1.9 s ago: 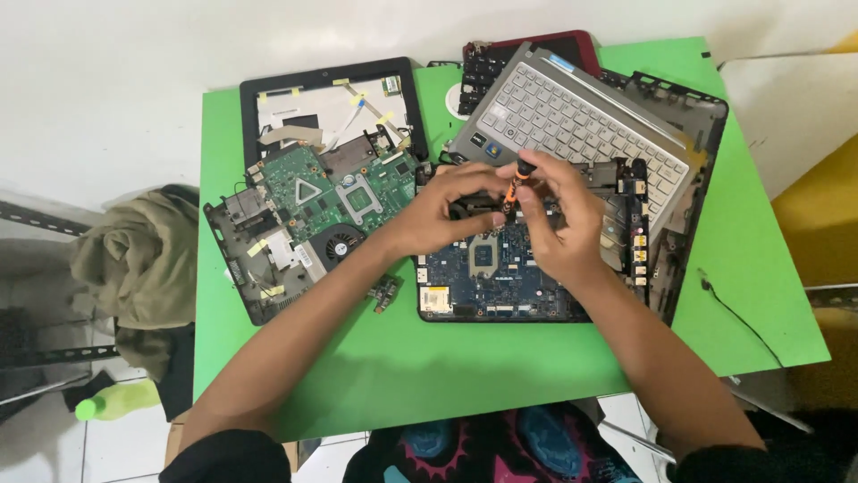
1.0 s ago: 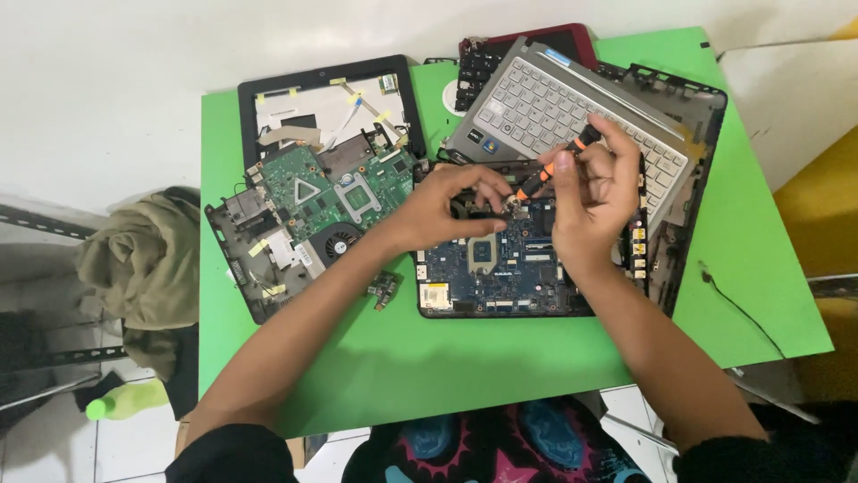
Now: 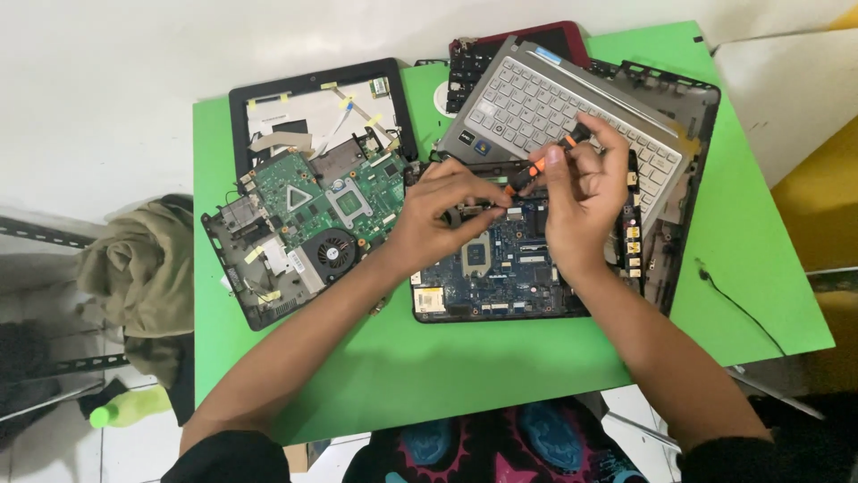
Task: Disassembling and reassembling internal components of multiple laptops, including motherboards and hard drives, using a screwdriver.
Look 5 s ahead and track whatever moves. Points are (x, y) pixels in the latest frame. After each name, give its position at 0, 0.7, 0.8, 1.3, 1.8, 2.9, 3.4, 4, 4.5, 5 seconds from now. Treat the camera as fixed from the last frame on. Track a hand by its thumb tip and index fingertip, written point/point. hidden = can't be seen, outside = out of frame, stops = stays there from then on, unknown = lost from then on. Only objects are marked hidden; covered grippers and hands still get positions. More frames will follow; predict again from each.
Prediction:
orange and black screwdriver: (543, 162) (509, 202) (518, 195) (553, 163) (569, 153) (587, 141) (555, 170) (494, 195) (429, 178) (416, 186)
blue motherboard with silver fan: (488, 266) (485, 266) (485, 265) (485, 262) (486, 262) (484, 270) (490, 269) (487, 270) (480, 281) (477, 284)
left hand: (504, 207)/(511, 198) (442, 215)/(451, 189) (444, 224)/(456, 195) (436, 229)/(445, 199) (442, 264)/(441, 196) (428, 207)/(439, 221) (387, 213)/(393, 204) (395, 196)/(399, 193) stops
right hand: (559, 153)/(583, 117) (505, 194)/(537, 162) (517, 188)/(549, 161) (563, 155)/(600, 129) (573, 141)/(606, 124) (602, 123)/(638, 106) (556, 146)/(573, 119) (488, 199)/(469, 197) (413, 218)/(420, 218) (416, 219)/(425, 219)

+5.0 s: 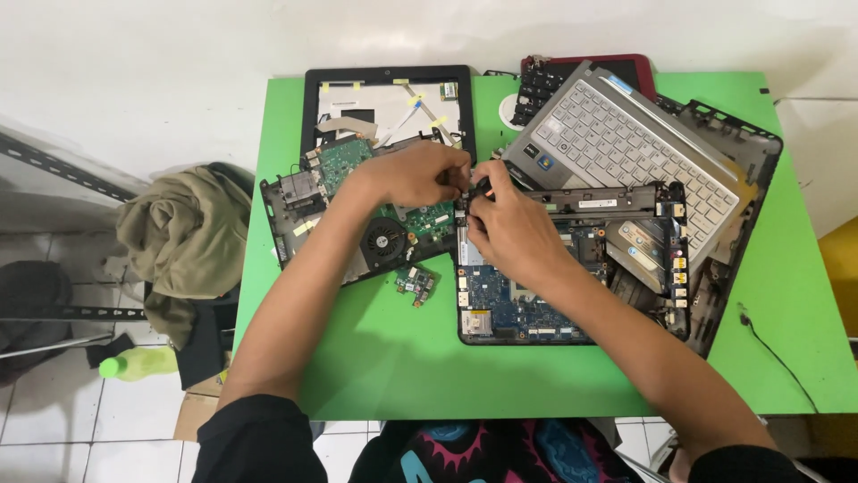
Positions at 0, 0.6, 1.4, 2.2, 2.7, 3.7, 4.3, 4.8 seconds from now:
orange and black screwdriver: (480, 188) (543, 171) (696, 155) (655, 165) (657, 164) (646, 144) (492, 125) (507, 79)
blue motherboard with silver fan: (520, 293) (530, 280) (530, 284) (517, 203) (429, 98) (407, 52) (403, 54) (400, 54)
black laptop bottom case with cutout: (579, 263) (579, 263) (579, 263) (570, 273) (566, 266) stops
left hand: (458, 194)/(462, 192) (458, 194)/(460, 192) (491, 249)/(491, 209) (493, 142)/(492, 156) (367, 44)/(365, 58) (316, 14)/(328, 28) (308, 13)/(318, 33) (309, 15)/(315, 32)
right hand: (475, 219)/(483, 221) (515, 199)/(520, 200) (649, 163)/(644, 151) (589, 218)/(609, 186) (592, 214)/(610, 186) (634, 144)/(630, 107) (479, 115)/(483, 119) (494, 65)/(505, 74)

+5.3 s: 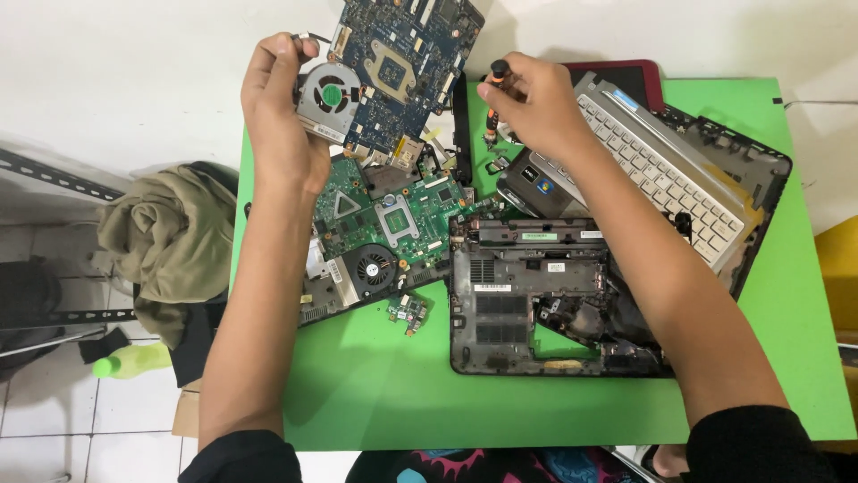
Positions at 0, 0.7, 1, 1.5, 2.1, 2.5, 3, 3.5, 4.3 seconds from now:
orange and black screwdriver: (495, 102) (527, 74) (541, 81) (482, 139) (492, 153) (563, 168) (696, 191) (787, 204) (640, 248)
blue motherboard with silver fan: (391, 74) (397, 101) (401, 124) (411, 135) (410, 133) (421, 135) stops
black laptop bottom case with cutout: (560, 295) (560, 295) (560, 295) (560, 295) (560, 295) (560, 295) (572, 299) (589, 300) (579, 313)
left hand: (286, 41)/(295, 58) (318, 63)/(320, 71) (331, 77)/(336, 89) (378, 125)/(350, 106) (386, 158)/(351, 126) (504, 212)/(509, 168) (501, 223)/(509, 218) (481, 158)/(495, 155) (575, 286)/(583, 284)
right hand: (482, 87)/(498, 99) (519, 58)/(521, 63) (532, 70)/(532, 74) (471, 148)/(461, 139) (479, 156)/(473, 149) (578, 154)/(565, 153) (739, 177)/(723, 179) (821, 190)/(805, 199) (665, 235)/(649, 235)

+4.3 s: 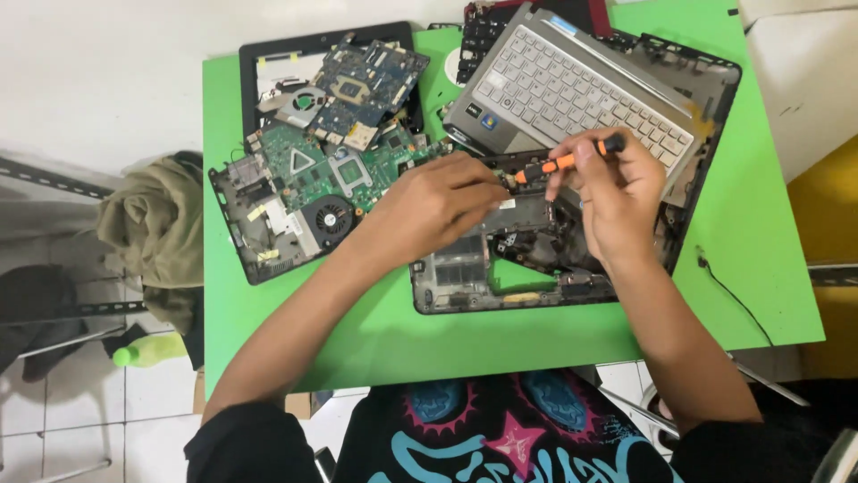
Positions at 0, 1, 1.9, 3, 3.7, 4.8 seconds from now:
orange and black screwdriver: (563, 161) (671, 201) (707, 173) (464, 246) (439, 245) (527, 323)
black laptop bottom case with cutout: (516, 235) (519, 222) (591, 111) stops
green motherboard with black fan: (332, 177) (332, 177) (342, 173) (353, 151) (357, 146) (394, 150)
black laptop bottom case with metal plate: (271, 225) (271, 225) (271, 225) (271, 225) (329, 211) (395, 254)
left hand: (497, 202)/(504, 199) (392, 254)/(393, 244) (411, 213)/(396, 153) (372, 160)/(351, 166) (374, 160)/(356, 148) (397, 169)/(381, 160)
right hand: (582, 144)/(571, 148) (632, 202)/(639, 193) (706, 131)/(705, 152) (430, 246)/(424, 236) (415, 209)/(427, 215) (504, 301)/(519, 305)

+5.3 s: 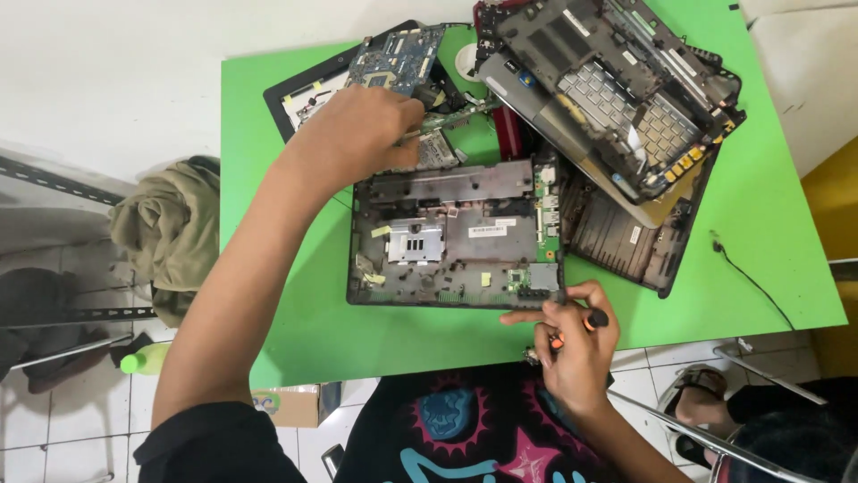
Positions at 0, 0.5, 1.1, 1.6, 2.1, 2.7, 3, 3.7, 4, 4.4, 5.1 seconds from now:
orange and black screwdriver: (572, 331) (574, 319) (564, 308) (568, 276) (545, 244) (492, 237) (448, 224) (437, 250) (436, 252) (432, 256) (474, 176)
blue motherboard with silver fan: (391, 67) (391, 67) (391, 67) (391, 67) (391, 67) (391, 67) (391, 67) (391, 67) (391, 67) (391, 67) (367, 81)
green motherboard with black fan: (409, 130) (402, 143) (370, 159) (364, 166) (371, 166) (355, 167) (364, 166) (294, 167) (486, 62) (521, 65) (519, 73)
black laptop bottom case with metal plate: (456, 233) (446, 229) (417, 237) (364, 249) stops
left hand: (401, 141)/(387, 139) (391, 154)/(380, 151) (398, 174)/(394, 165) (278, 151)/(267, 163) (285, 180)/(283, 178) (288, 188)/(260, 153) (293, 175)/(262, 149) (198, 211)/(188, 174) (390, 54)/(390, 7) (444, 51)/(452, 35) (389, 120)/(320, 78)
right hand: (555, 303)/(564, 311) (557, 294)/(569, 298) (532, 291)/(538, 280) (528, 268)/(520, 246) (500, 253)/(496, 225) (464, 248)/(453, 225) (427, 227)/(417, 217) (437, 250)/(428, 241) (434, 254)/(426, 241) (434, 263)/(426, 239) (476, 185)/(473, 164)

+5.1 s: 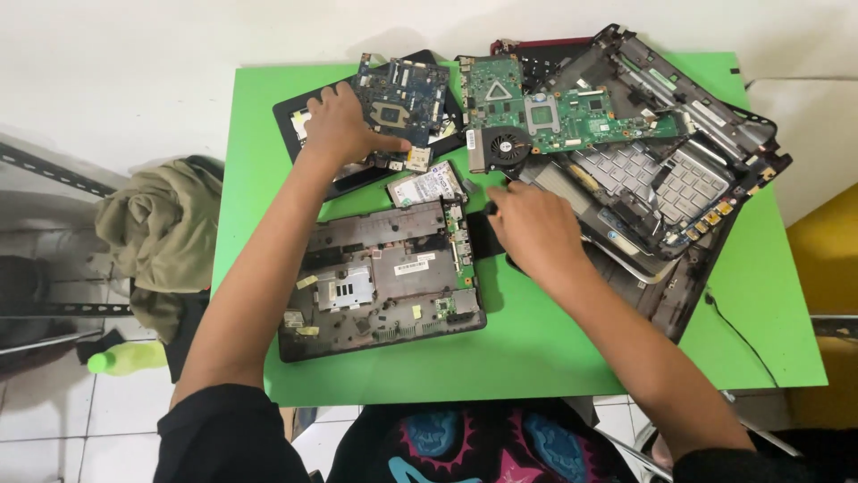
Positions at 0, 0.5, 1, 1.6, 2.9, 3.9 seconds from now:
orange and black screwdriver: (492, 209) (478, 205) (480, 226) (483, 255) (547, 257) (503, 231)
blue motherboard with silver fan: (395, 107) (392, 100) (403, 73) (587, 103) (555, 120) (555, 120)
left hand: (411, 146)/(345, 97) (393, 123)/(355, 81) (361, 76)/(333, 37) (560, 80)/(550, 48) (406, 243)/(408, 204) (417, 230)/(426, 219)
right hand: (493, 219)/(492, 198) (484, 217)/(486, 201) (499, 213)/(486, 188) (502, 249)/(489, 246) (563, 205)/(514, 216) (487, 233)/(486, 232)

